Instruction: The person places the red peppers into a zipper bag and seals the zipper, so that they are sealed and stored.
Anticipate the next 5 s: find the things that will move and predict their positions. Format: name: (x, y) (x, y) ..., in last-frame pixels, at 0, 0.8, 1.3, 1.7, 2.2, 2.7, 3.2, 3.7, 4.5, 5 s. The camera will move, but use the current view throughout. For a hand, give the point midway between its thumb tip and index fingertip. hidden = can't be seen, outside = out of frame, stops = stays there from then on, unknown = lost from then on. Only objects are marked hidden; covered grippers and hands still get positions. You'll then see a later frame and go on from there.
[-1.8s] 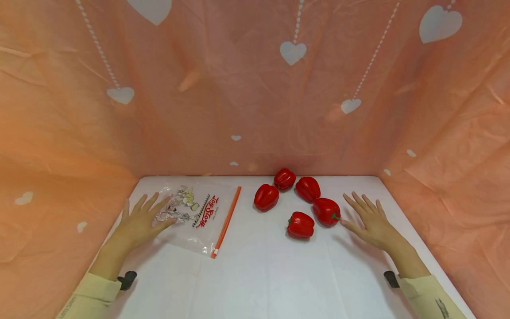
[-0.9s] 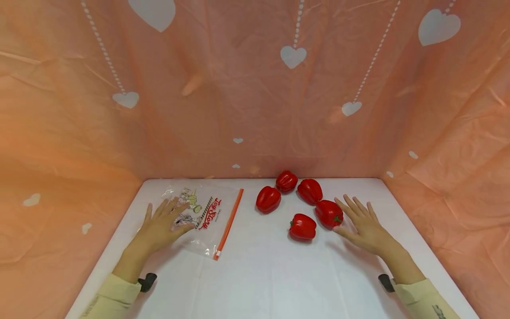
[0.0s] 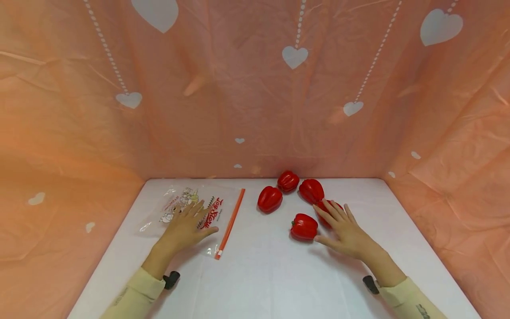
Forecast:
red bell pepper: (304, 227) (304, 227) (304, 227) (301, 228) (291, 233) (281, 233) (275, 231) (269, 231) (256, 219) (248, 213)
left hand: (210, 218) (227, 221) (226, 224) (224, 227) (221, 226) (220, 224) (220, 220) stops
right hand: (312, 224) (303, 229) (303, 229) (302, 229) (292, 234) (283, 234) (278, 233) (271, 233) (259, 222) (252, 216)

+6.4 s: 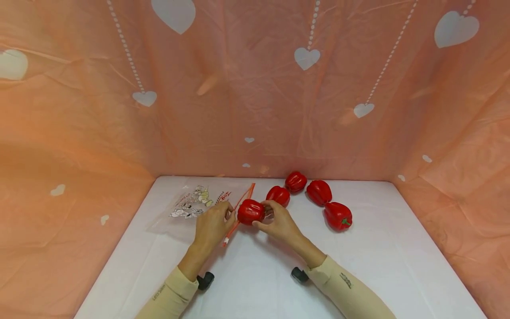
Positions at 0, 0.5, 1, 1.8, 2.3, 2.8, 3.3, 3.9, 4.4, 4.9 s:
red bell pepper: (251, 212) (248, 215) (247, 216) (244, 217) (241, 215) (234, 215) stops
right hand: (254, 215) (251, 216) (249, 216) (248, 217) (246, 215) (241, 219) (246, 220) (261, 209) (268, 198) (270, 194)

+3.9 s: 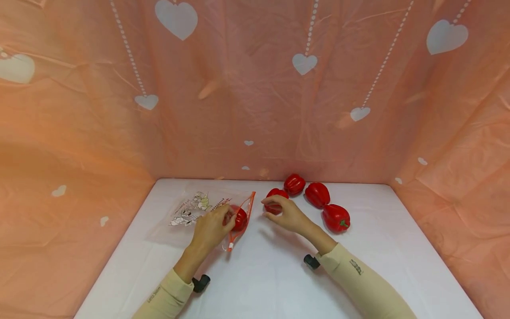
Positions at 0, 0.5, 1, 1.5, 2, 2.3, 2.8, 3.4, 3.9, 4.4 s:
red bell pepper: (277, 200) (277, 200) (275, 202) (276, 202) (275, 204) (275, 207) (276, 211) (267, 219) (263, 225) (259, 226)
right hand: (260, 210) (267, 200) (269, 196) (270, 197) (275, 202) (277, 204) (279, 209) (272, 218) (268, 224) (263, 225)

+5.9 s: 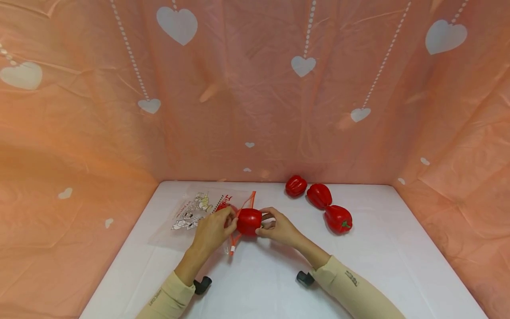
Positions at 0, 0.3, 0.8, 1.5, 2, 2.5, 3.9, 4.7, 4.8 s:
red bell pepper: (226, 215) (225, 214) (222, 212) (217, 211) (214, 210) (211, 209) (207, 207) stops
red bell pepper: (249, 222) (248, 219) (245, 218) (240, 216) (238, 215) (235, 215) (230, 219) stops
right hand: (255, 223) (255, 220) (251, 217) (247, 215) (245, 216) (241, 215) (245, 218) (272, 220) (276, 220)

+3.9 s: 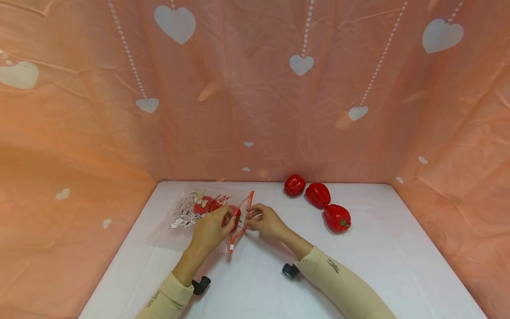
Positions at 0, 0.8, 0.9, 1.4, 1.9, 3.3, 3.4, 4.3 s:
red bell pepper: (337, 218) (337, 218) (337, 218) (337, 218) (337, 218) (337, 218) (337, 218) (319, 218)
right hand: (244, 218) (271, 219) (275, 219) (295, 216) (313, 211) (338, 221) (339, 222) (322, 220)

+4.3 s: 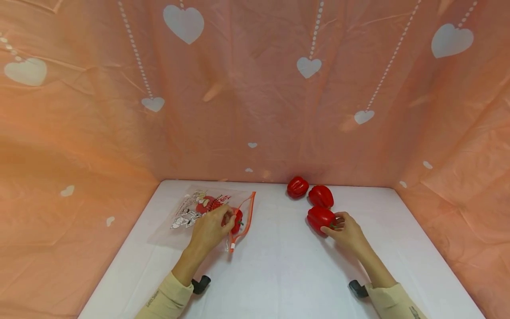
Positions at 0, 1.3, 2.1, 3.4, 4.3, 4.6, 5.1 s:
red bell pepper: (322, 221) (272, 216) (259, 212) (246, 215) (243, 214) (240, 214) (236, 213)
right hand: (325, 223) (275, 217) (261, 214) (252, 216) (249, 216) (246, 217) (241, 217)

